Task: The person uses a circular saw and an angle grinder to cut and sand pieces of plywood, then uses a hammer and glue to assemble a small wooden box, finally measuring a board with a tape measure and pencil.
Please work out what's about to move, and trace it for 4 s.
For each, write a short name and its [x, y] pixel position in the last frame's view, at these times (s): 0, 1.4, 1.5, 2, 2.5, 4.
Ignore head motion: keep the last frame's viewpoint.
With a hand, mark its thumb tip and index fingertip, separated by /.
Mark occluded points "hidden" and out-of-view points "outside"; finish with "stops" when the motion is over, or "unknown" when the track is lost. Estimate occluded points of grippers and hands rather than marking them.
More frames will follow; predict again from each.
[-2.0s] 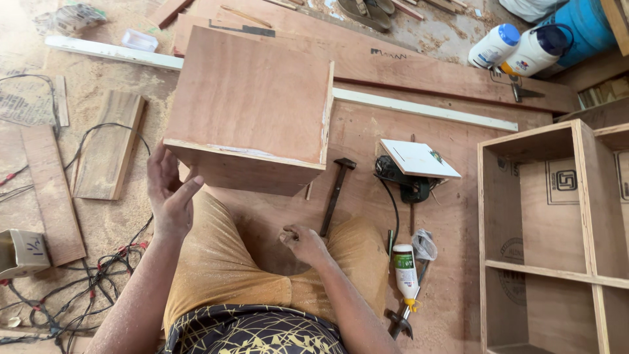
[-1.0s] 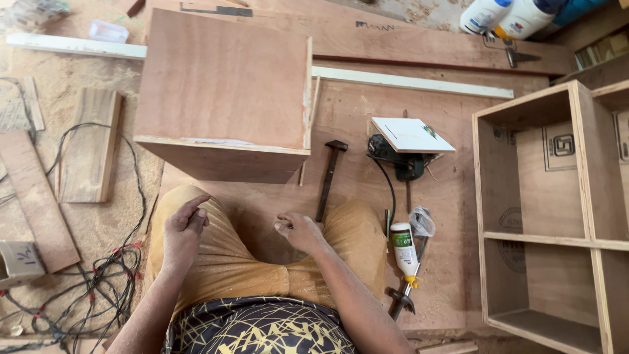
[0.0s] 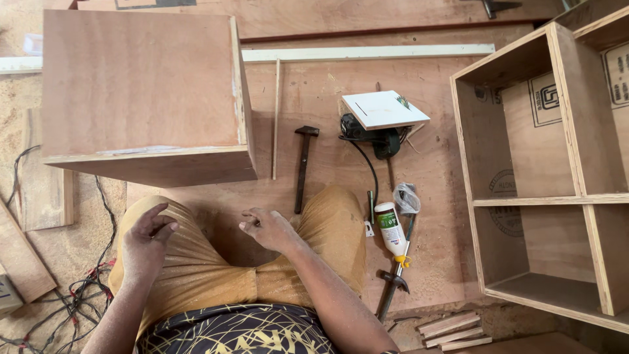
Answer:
plywood box: [145, 96] [142, 94] [143, 102] [143, 59] [177, 83] [221, 121]
left hand: [176, 225]/[167, 205] [118, 191]/[109, 181] [120, 191]/[124, 187] [88, 97]/[104, 111] [130, 94]/[137, 108] [123, 214]/[111, 201]
right hand: [241, 226]/[244, 213] [249, 189]/[262, 167] [240, 186]/[255, 164] [214, 129]/[239, 114] [223, 113]/[251, 98] [337, 235]/[325, 238]

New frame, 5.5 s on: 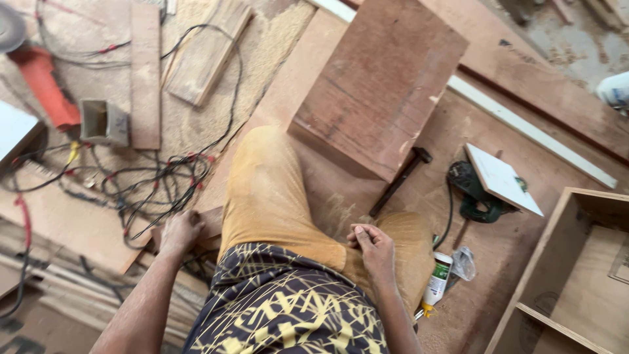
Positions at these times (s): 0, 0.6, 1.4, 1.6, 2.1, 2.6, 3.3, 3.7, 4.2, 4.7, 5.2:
blue and white tape measure: [413, 242] [413, 242] [413, 242] [413, 242] [445, 253] [482, 280] [323, 238] [388, 237] [403, 236] [386, 222] [426, 179]
light green pencil: [417, 235] [417, 235] [417, 235] [417, 235] [417, 235] [417, 235] [430, 227] [439, 237] [458, 260] [386, 213] [429, 174]
left hand: [203, 225]/[195, 213] [196, 220]/[193, 208] [210, 242]/[213, 210] [266, 240]/[282, 201] [339, 297]/[347, 267] [423, 239]/[422, 222] [327, 224]/[330, 227] [380, 248]/[375, 234] [384, 255]/[386, 231] [347, 213]/[353, 203] [288, 105]/[280, 93]
right hand: [358, 228]/[352, 227] [360, 220]/[356, 229] [412, 245]/[406, 244] [477, 278]/[473, 275] [420, 266]/[432, 254] [450, 271]/[462, 270] [420, 232]/[425, 226] [432, 242]/[435, 242] [449, 257]/[442, 253] [365, 224]/[379, 197] [415, 175]/[419, 171]

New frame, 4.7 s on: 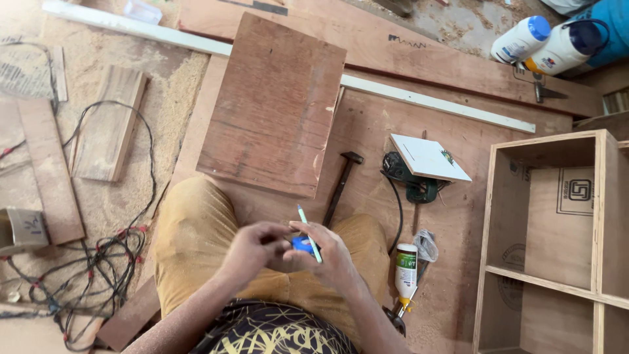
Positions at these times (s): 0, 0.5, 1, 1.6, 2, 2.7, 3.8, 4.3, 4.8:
blue and white tape measure: [304, 246] [343, 186] [334, 182] [333, 182] [336, 182] [338, 179] [331, 177] stops
light green pencil: [310, 234] [353, 176] [342, 168] [344, 170] [345, 169] [346, 166] [335, 173] [332, 175] [330, 175]
left hand: [281, 243]/[286, 230] [197, 161]/[184, 153] [272, 197]/[265, 184] [315, 219]/[322, 182] [273, 204]/[259, 159] [246, 190]/[220, 152] [252, 200]/[248, 162] stops
right hand: [290, 253]/[299, 221] [339, 181]/[342, 177] [322, 169]/[330, 172] [334, 167]/[330, 158] [332, 174]/[333, 167] [332, 171]/[333, 167] [322, 171]/[321, 168] [320, 175]/[319, 170] [319, 176]/[318, 172]

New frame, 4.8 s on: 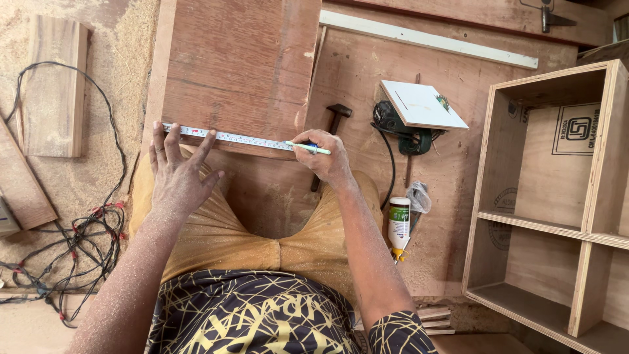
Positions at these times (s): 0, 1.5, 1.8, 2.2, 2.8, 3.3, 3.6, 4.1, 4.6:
blue and white tape measure: [310, 148] [306, 75] [316, 11] [311, 9] [318, 13] [317, 15] [317, 15] [318, 17] [338, 41]
light green pencil: [309, 148] [311, 75] [321, 8] [316, 10] [328, 1] [324, 4] [325, 4] [327, 3] [361, 32]
flat plywood strip: [20, 177] [20, 177] [20, 177] [20, 177] [20, 177] [20, 177] [20, 177] [20, 177] [5, 153]
left hand: [222, 175]/[214, 133] [221, 84]/[209, 37] [236, 14]/outside [237, 7]/outside [320, 57]/[309, 9] [309, 60]/[311, 14] [309, 59]/[310, 13] [308, 59]/[311, 10] [309, 74]/[313, 21]
right hand: [296, 148]/[295, 143] [300, 84]/[302, 77] [310, 20]/[311, 11] [309, 20]/[309, 11] [317, 1]/outside [310, 4]/outside [309, 4]/outside [314, 7]/[312, 2] [341, 42]/[344, 27]

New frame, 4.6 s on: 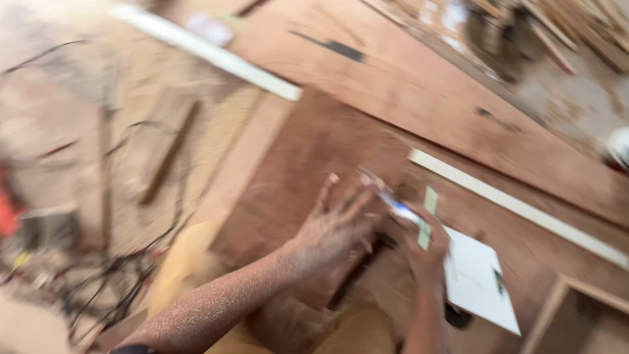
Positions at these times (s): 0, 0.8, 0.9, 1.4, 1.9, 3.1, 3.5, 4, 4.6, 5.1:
blue and white tape measure: [401, 210] [317, 298] [313, 304] [293, 312] [289, 309] [324, 313] stops
light green pencil: [428, 217] [296, 288] [285, 291] [276, 299] [278, 314] hidden hidden hidden hidden hidden
flat plywood strip: [84, 200] [70, 174] [79, 170] [37, 191] [283, 201] [343, 208] stops
left hand: [362, 243]/[381, 202] [111, 218]/[74, 206] [109, 216]/[73, 201] [50, 221]/[49, 207] [275, 255]/[272, 212] [365, 203]/[355, 158] stops
right hand: [404, 218]/[410, 206] [307, 307]/[307, 281] [302, 312]/[303, 290] [285, 322]/[285, 304] [285, 312]/[288, 299] [303, 293]/[297, 293] stops

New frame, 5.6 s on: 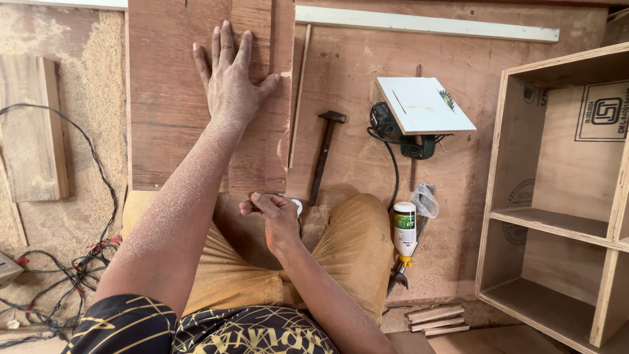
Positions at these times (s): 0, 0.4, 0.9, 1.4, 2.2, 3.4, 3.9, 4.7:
green circular saw with white base board: [420, 115] [420, 115] [420, 115] [405, 118] [330, 174] [311, 205] [310, 184] [327, 132]
right hand: [255, 195]/[251, 200] [255, 194]/[251, 199] [438, 166]/[418, 163] [412, 153]/[404, 144] [357, 206]/[355, 189] [312, 247]/[316, 241] [311, 221]/[314, 216] [316, 155]/[317, 157]

